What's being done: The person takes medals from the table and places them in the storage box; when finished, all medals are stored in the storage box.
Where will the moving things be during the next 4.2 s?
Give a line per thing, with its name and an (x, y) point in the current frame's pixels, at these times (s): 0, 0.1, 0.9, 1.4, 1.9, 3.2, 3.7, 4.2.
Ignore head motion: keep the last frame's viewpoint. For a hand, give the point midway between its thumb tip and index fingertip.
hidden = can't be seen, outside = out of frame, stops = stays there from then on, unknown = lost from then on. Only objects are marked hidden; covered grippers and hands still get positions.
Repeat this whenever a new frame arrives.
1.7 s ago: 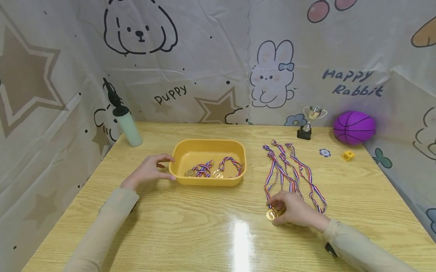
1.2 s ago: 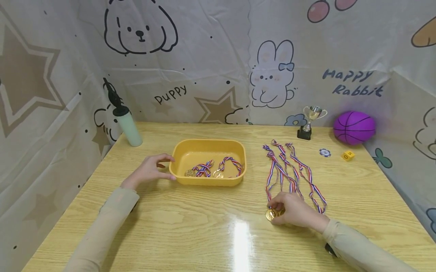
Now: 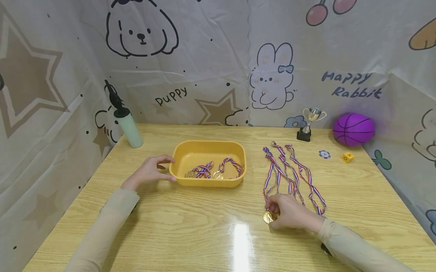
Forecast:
pale gold medal with striped ribbon: (269, 217) (269, 217) (269, 211) (268, 214) (268, 215) (267, 171) (264, 153) (262, 138)
right hand: (268, 215) (268, 215) (267, 210) (266, 212) (266, 213) (265, 170) (262, 153) (261, 138)

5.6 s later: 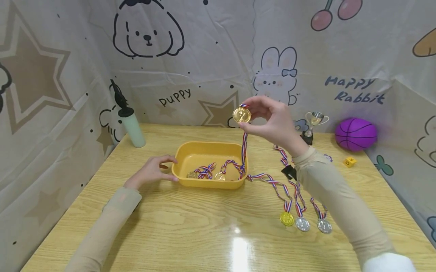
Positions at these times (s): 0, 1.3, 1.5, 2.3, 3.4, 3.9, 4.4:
pale gold medal with striped ribbon: (242, 116) (233, 158) (231, 162) (227, 166) (231, 177) stops
right hand: (241, 118) (231, 157) (230, 161) (226, 164) (227, 169) (241, 165) (258, 176)

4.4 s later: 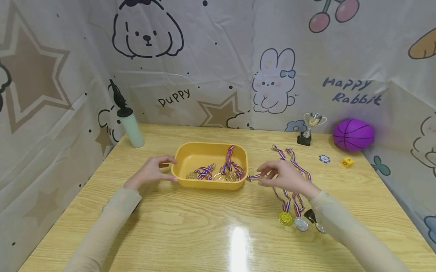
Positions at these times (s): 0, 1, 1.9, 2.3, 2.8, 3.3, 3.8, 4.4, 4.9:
bright yellow-gold medal with striped ribbon: (286, 218) (286, 218) (285, 218) (284, 218) (282, 214) (284, 196) (285, 168) (276, 147) (255, 127)
right hand: (257, 176) (282, 215) (280, 216) (280, 217) (279, 212) (281, 195) (283, 170) (275, 148) (255, 129)

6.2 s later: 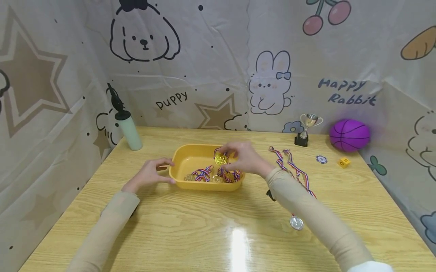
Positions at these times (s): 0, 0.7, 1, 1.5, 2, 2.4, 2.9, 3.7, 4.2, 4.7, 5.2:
bright yellow-gold medal with striped ribbon: (221, 159) (216, 174) (216, 175) stops
right hand: (219, 159) (215, 170) (215, 172) (215, 174) (218, 171) (236, 161) (268, 175) (291, 202) (292, 215) (290, 218) (290, 218)

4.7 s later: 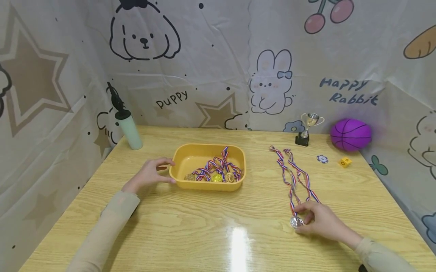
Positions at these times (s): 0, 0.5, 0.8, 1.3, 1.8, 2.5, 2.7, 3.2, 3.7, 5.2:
silver medal with striped ribbon: (296, 222) (296, 222) (296, 221) (296, 221) (296, 212) (301, 177) (300, 165) (297, 150) (295, 139) (248, 105)
right hand: (291, 218) (291, 218) (291, 218) (290, 219) (291, 209) (297, 176) (296, 165) (294, 151) (293, 141) (246, 107)

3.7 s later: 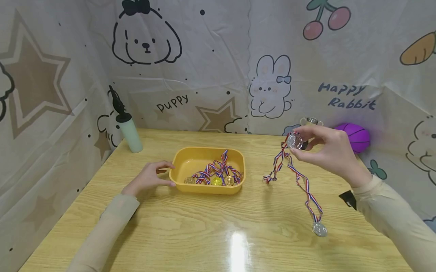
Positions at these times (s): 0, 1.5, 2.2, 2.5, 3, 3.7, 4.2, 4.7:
silver medal with striped ribbon: (294, 141) (248, 107) (234, 148) (230, 160) (227, 172) (223, 178) stops
right hand: (292, 143) (246, 110) (233, 148) (228, 160) (224, 172) (222, 178) (221, 178) (229, 173)

